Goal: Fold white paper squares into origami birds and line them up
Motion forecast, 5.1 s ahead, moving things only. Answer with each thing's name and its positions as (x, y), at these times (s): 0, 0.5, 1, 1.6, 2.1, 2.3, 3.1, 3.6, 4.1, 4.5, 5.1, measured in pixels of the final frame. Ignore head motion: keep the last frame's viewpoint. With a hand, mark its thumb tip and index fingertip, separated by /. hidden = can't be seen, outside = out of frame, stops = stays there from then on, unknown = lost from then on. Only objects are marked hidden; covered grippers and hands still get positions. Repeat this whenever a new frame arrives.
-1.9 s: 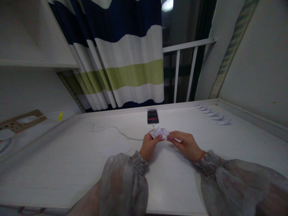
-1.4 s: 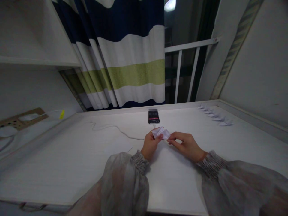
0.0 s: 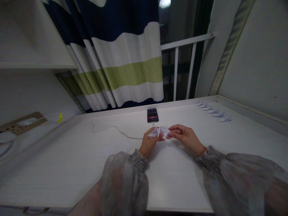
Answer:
folded white paper square: (160, 132) (160, 132) (160, 132) (161, 133) (161, 133) (160, 133) (167, 133) (168, 132) stops
left hand: (165, 134)/(162, 130) (164, 134)/(162, 130) (164, 134)/(162, 130) (165, 134)/(162, 130) (165, 134)/(163, 130) (166, 135)/(163, 130) (169, 141)/(161, 126) (167, 139)/(164, 134) (166, 138)/(164, 136) (166, 138)/(163, 136) (168, 137)/(162, 132)
right hand: (169, 134)/(169, 131) (168, 134)/(168, 134) (168, 134)/(168, 137) (167, 136)/(167, 139) (168, 136)/(168, 141) (168, 135)/(168, 141) (169, 134)/(173, 138) (168, 135)/(172, 133) stops

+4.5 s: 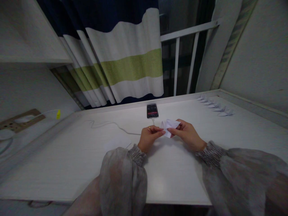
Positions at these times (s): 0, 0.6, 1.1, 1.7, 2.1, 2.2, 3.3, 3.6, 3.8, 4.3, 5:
folded white paper square: (170, 127) (168, 126) (168, 126) (170, 126) (171, 125) (170, 126) (166, 129) (167, 130) (168, 129) (167, 131) (167, 132)
left hand: (165, 133)/(163, 131) (167, 132)/(162, 128) (167, 130)/(162, 127) (164, 129)/(163, 126) (158, 126)/(157, 122) (162, 128)/(158, 123) (168, 135)/(162, 125) (169, 136)/(163, 125) (167, 135)/(163, 125) (168, 132)/(164, 126) (166, 131)/(166, 127)

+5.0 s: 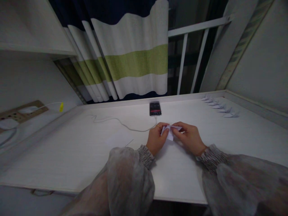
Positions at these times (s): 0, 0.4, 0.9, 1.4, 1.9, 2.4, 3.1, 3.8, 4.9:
right hand: (173, 129)/(170, 129) (173, 128)/(171, 128) (174, 129)/(169, 130) (174, 130)/(171, 131) (171, 128)/(171, 127) (174, 129)/(168, 127) (175, 128)/(171, 127) (178, 125)/(173, 127) (173, 127)/(173, 132)

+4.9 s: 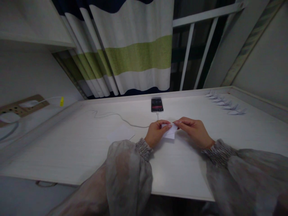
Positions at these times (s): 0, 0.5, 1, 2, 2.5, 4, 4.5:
right hand: (175, 123)/(175, 128) (177, 121)/(177, 128) (173, 125)/(173, 126) (175, 122)/(176, 123) (175, 123)/(176, 124) (177, 121)/(177, 121) (176, 121)/(177, 121)

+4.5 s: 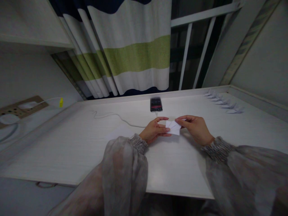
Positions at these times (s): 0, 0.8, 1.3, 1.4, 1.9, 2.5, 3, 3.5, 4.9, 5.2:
folded white paper square: (173, 127) (173, 126) (169, 131) (169, 132) (170, 135) (167, 132) (167, 132) (163, 129) (171, 135) (172, 136)
left hand: (170, 130)/(168, 120) (167, 134)/(168, 118) (176, 132)/(171, 131) (176, 132)/(170, 132) (176, 134)/(171, 133) (172, 132)/(170, 132) (170, 131)/(169, 132) (165, 129)/(164, 129) (169, 136)/(176, 135) (168, 137)/(175, 135)
right hand: (175, 120)/(176, 120) (176, 120)/(176, 120) (171, 124)/(171, 126) (170, 126)/(170, 127) (170, 129)/(171, 130) (170, 128)/(174, 133) (175, 130)/(181, 134) (176, 124)/(178, 130) (173, 131)/(173, 133) (178, 142)/(169, 139)

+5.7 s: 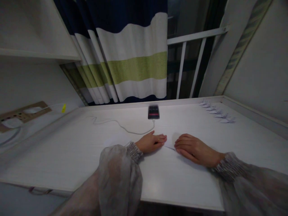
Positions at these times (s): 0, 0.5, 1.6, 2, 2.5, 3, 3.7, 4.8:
folded white paper square: (170, 144) (166, 143) (169, 145) (168, 144) (165, 143) (165, 141) (167, 136) (167, 145)
left hand: (164, 145)/(170, 141) (163, 144)/(170, 142) (164, 143)/(168, 141) (163, 143)/(169, 141) (160, 140)/(167, 141) (165, 147)/(165, 143) (165, 132)/(167, 134) (163, 141)/(165, 141)
right hand: (178, 152)/(171, 152) (169, 158)/(162, 147) (181, 154)/(178, 158) (175, 151)/(169, 149) (169, 146)/(164, 137) (168, 145)/(165, 137) (169, 133)/(168, 135) (171, 142)/(167, 143)

